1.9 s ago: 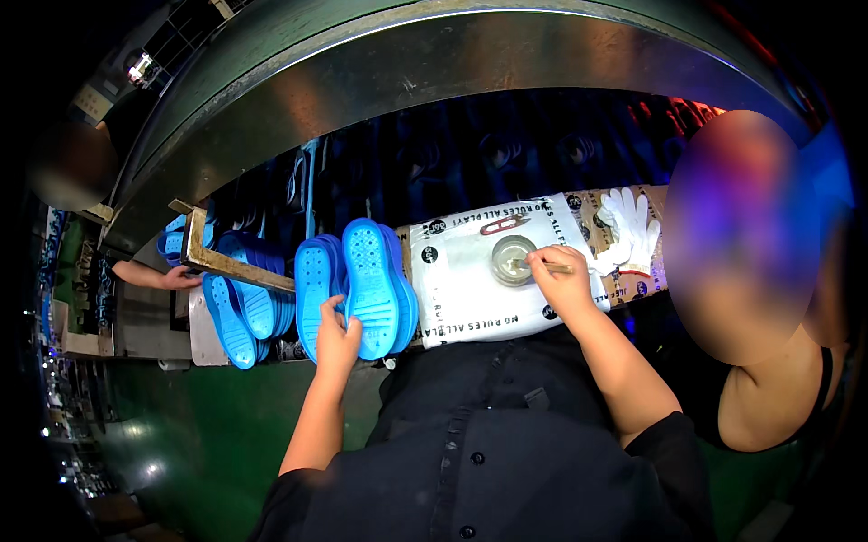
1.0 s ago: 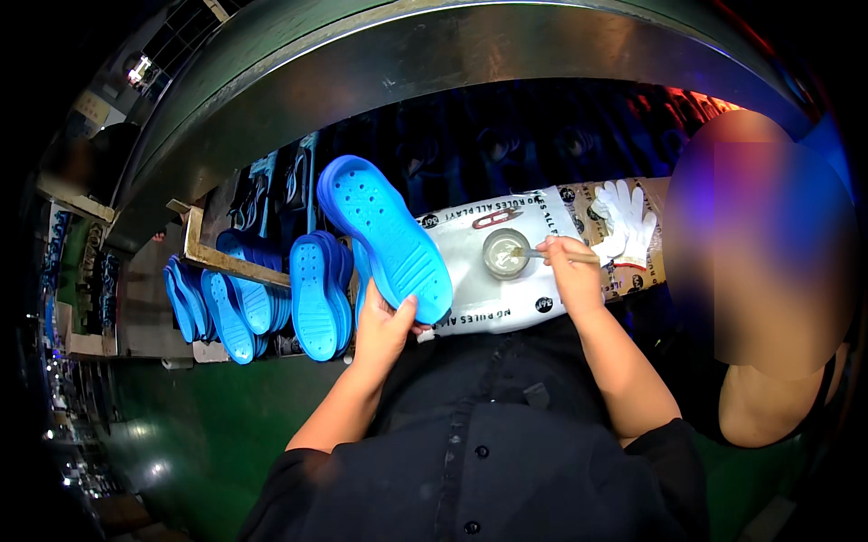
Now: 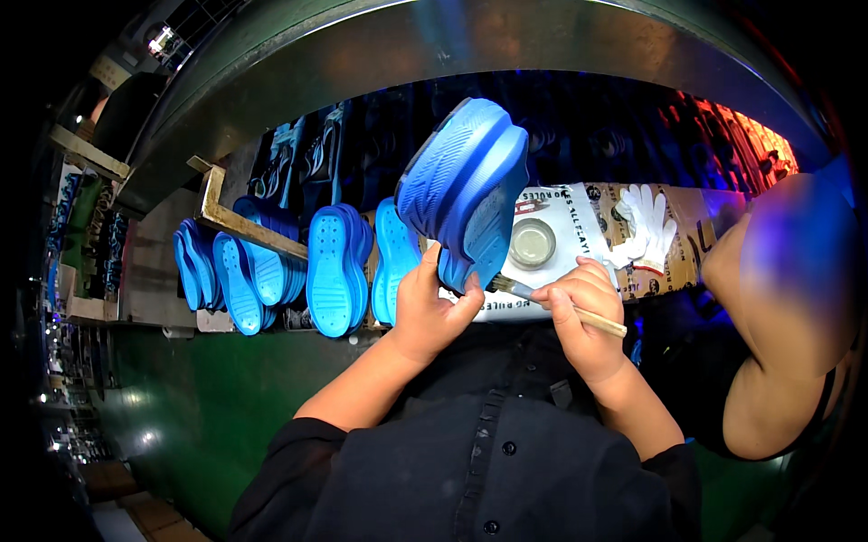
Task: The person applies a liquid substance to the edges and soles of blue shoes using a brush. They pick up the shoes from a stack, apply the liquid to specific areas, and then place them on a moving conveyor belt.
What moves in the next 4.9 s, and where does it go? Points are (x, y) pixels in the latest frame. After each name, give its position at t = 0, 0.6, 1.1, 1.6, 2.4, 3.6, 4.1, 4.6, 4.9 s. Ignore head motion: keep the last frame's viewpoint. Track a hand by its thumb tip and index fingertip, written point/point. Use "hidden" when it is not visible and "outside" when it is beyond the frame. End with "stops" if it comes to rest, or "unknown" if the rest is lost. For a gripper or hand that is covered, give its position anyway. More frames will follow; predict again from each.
wooden-handled brush: (559, 306) (561, 308) (547, 321) (546, 318) (661, 322) (598, 292) (599, 292) (568, 323) (578, 324)
blue shoe sole: (464, 192) (465, 204) (429, 195) (463, 210) (684, 237) hidden hidden hidden hidden
blue shoe sole: (335, 268) (335, 268) (335, 268) (335, 268) (335, 268) (326, 273) (364, 248) (440, 210) (436, 207)
left hand: (473, 282)/(450, 230) (472, 290)/(446, 237) (467, 278)/(440, 234) (472, 285)/(459, 254) (660, 296)/(651, 238) (318, 297)/(304, 287) (399, 293)/(377, 263) (461, 287)/(440, 247) (459, 288)/(437, 247)
right hand: (551, 293)/(547, 300) (550, 295)/(545, 299) (538, 308)/(534, 312) (535, 307)/(534, 310) (662, 297)/(639, 302) (606, 276)/(585, 287) (614, 271)/(591, 286) (562, 310)/(555, 318) (568, 309)/(563, 317)

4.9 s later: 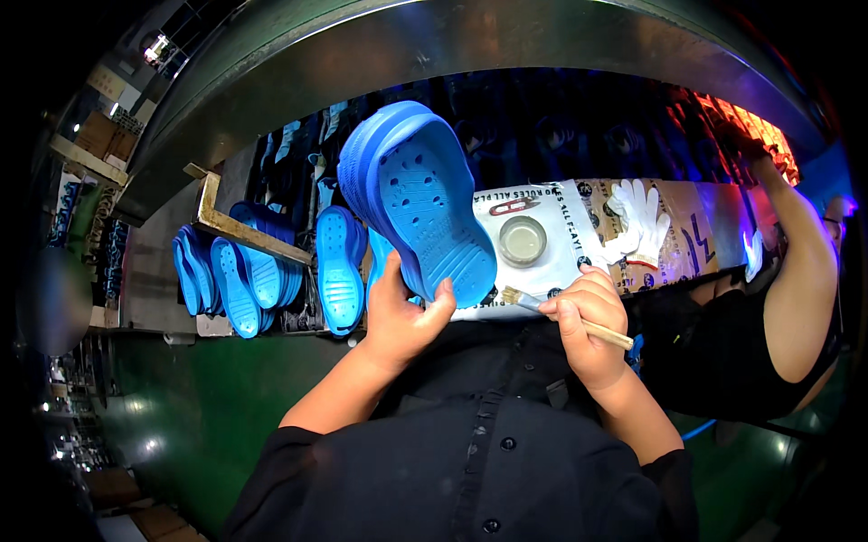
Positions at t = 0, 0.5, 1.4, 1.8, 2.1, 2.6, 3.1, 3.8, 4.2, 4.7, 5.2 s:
wooden-handled brush: (567, 318) (561, 314) (566, 302) (618, 307) (650, 325) (655, 322) (608, 301) (598, 302) (606, 305) (576, 316) (574, 318)
blue shoe sole: (420, 206) (433, 219) (427, 191) (410, 172) (658, 226) hidden hidden hidden hidden hidden hidden
blue shoe sole: (378, 257) (378, 257) (378, 257) (378, 257) (378, 257) (378, 257) (378, 257) (402, 255) (402, 243) (459, 185) (461, 189)
left hand: (448, 286)/(425, 246) (455, 291)/(438, 258) (457, 277)/(430, 235) (442, 256)/(415, 207) (652, 278)/(642, 220) (786, 94)/(776, 90) (359, 284)/(348, 264) (397, 283)/(376, 276) (398, 268)/(405, 257) (467, 273)/(445, 236) (474, 286)/(452, 239)
right hand: (556, 303)/(552, 311) (554, 300)/(547, 309) (566, 285)/(555, 296) (611, 289)/(596, 298) (636, 298)/(623, 304) (658, 305)/(644, 310) (611, 285)/(595, 292) (610, 283)/(590, 293) (618, 285)/(597, 296) (572, 300)/(562, 310) (566, 305)/(560, 313)

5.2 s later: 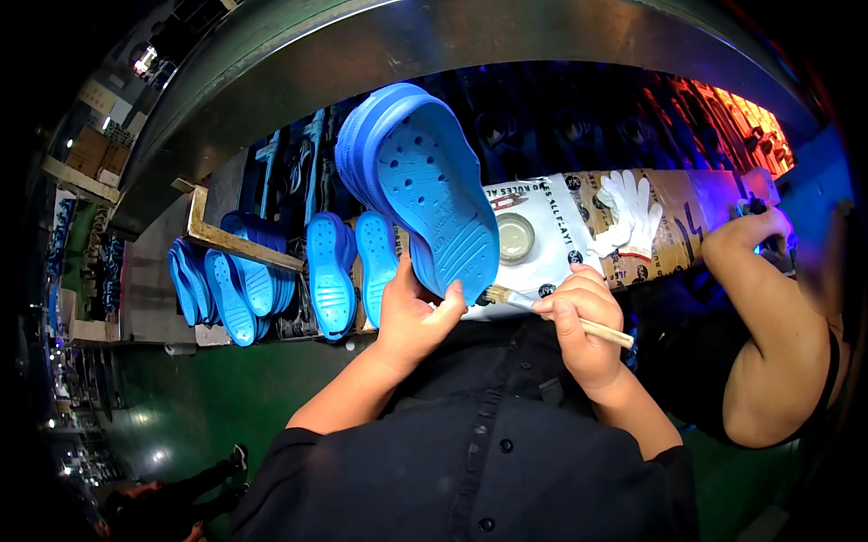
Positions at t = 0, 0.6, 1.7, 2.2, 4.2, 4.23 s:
wooden-handled brush: (560, 316) (556, 323) (564, 317) (568, 313) (619, 297) (617, 298)
blue shoe sole: (423, 194) (413, 200) (405, 187) (408, 190) hidden hidden
left hand: (459, 287)/(435, 241) (461, 287)/(438, 245) (461, 275)/(437, 235) (460, 276)/(438, 238) (338, 287)/(314, 276) (336, 296)/(308, 285)
right hand: (551, 303)/(546, 311) (543, 314)/(540, 316) (556, 304)/(548, 312) (562, 300)/(554, 307) (633, 280)/(611, 291) (633, 280)/(610, 290)

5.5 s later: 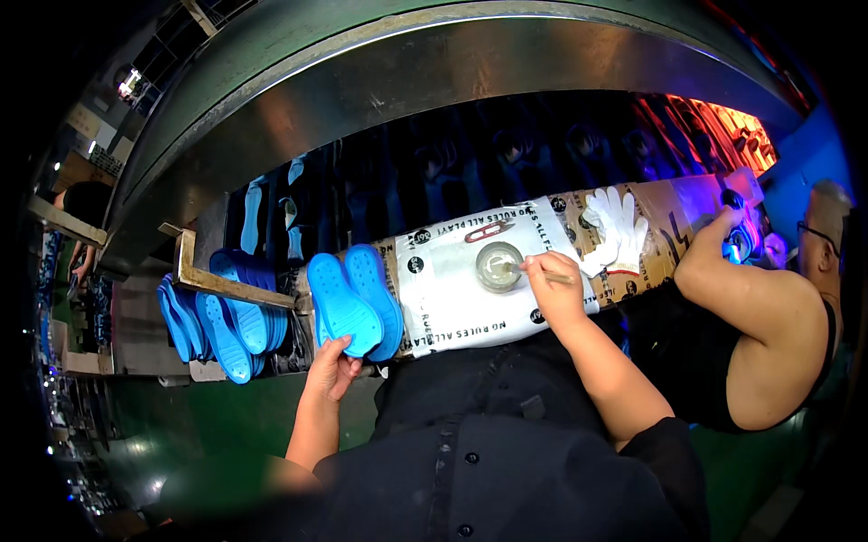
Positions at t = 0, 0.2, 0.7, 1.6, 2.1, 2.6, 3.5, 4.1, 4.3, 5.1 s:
wooden-handled brush: (540, 271) (555, 269) (547, 345) (548, 347) (532, 351) (591, 327) (632, 336) (575, 313) (588, 320) (580, 321)
blue shoe sole: (342, 305) (344, 286) (414, 229) (430, 245) (433, 252) (361, 208) (778, 65) (778, 65) hidden hidden
blue shoe sole: (377, 295) (377, 295) (377, 295) (377, 295) (377, 295) (377, 295) (377, 295) (377, 295) (377, 295) (384, 259)
left hand: (343, 333)/(347, 335) (368, 325)/(364, 313) (445, 309)/(428, 280) (448, 330)/(429, 296) (450, 326)/(431, 306) (423, 307)/(394, 272) (764, 153)/(763, 156) (359, 319)/(355, 306) (358, 318)/(348, 298) (424, 317)/(412, 293)
right hand: (529, 260)/(528, 267) (547, 254)/(539, 262) (547, 332)/(535, 336) (536, 336)/(530, 340) (526, 343)/(520, 345) (601, 309)/(574, 320) (638, 321)/(620, 327) (574, 301)/(556, 307) (595, 302)/(574, 313) (589, 301)/(566, 316)

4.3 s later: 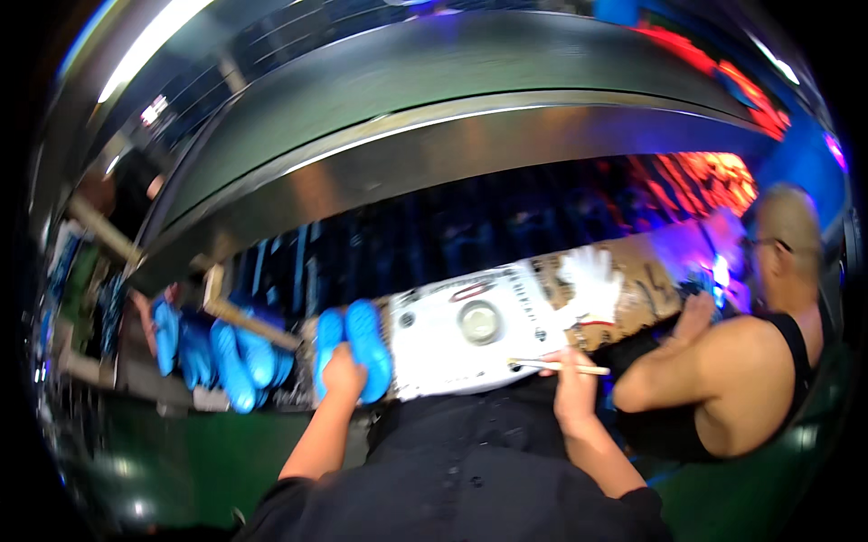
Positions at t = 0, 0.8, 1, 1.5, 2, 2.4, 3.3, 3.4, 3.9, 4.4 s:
wooden-handled brush: (559, 366) (539, 362) (513, 380) (520, 385) (512, 387) (503, 391) (515, 388) (512, 384) (515, 381) (522, 390)
blue shoe sole: (368, 350) (377, 312) (395, 296) (404, 297) (410, 306) (398, 318) (382, 303) (386, 302) (393, 301) (394, 317)
left hand: (357, 366)/(348, 347) (409, 361)/(401, 341) (425, 361)/(414, 333) (433, 363)/(420, 332) (435, 369)/(424, 342) (435, 366)/(427, 344) (428, 364)/(411, 338) (429, 365)/(414, 336) (433, 367)/(418, 335) (434, 369)/(426, 345)
right hand: (564, 349)/(546, 360) (546, 344)/(528, 358) (511, 366)/(503, 377) (510, 375)/(506, 381) (503, 377)/(501, 381) (496, 382)/(493, 387) (510, 374)/(502, 384) (509, 372)/(499, 383) (510, 367)/(506, 378) (517, 373)/(511, 386)

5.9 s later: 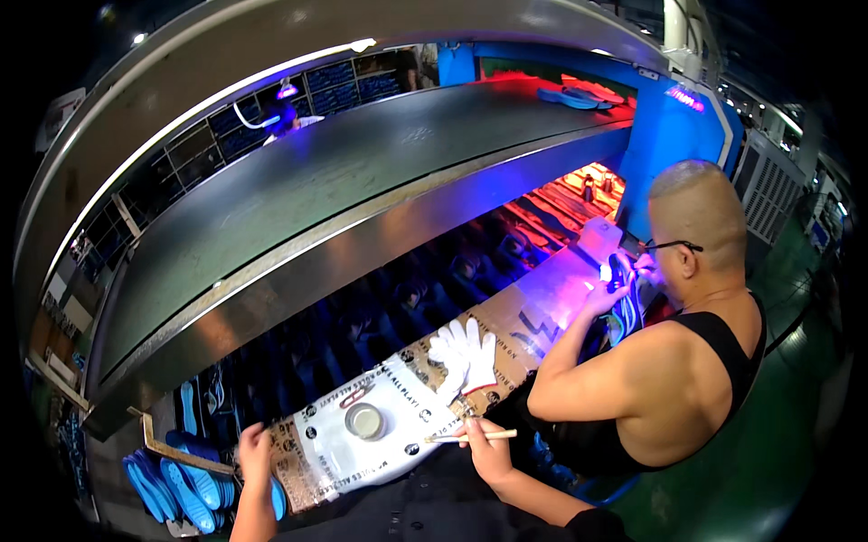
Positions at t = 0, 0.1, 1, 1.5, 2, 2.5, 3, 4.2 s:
wooden-handled brush: (471, 436) (463, 430) (405, 441) (380, 468) (389, 465) (378, 468) (376, 469) (394, 461)
blue shoe sole: (277, 496) (277, 496) (263, 426) (275, 409) (267, 410) (262, 411) (254, 414) (262, 409)
left hand: (264, 442)/(253, 434) (254, 471)/(234, 462) (304, 465)/(292, 448) (321, 462)/(306, 441) (315, 457)/(296, 437) stops
right hand: (471, 414)/(459, 427) (460, 416)/(450, 428) (401, 426)/(398, 441) (368, 460)/(374, 467) (377, 455)/(380, 463) (369, 459)/(372, 466) (369, 459)/(375, 470) (388, 448)/(388, 458)

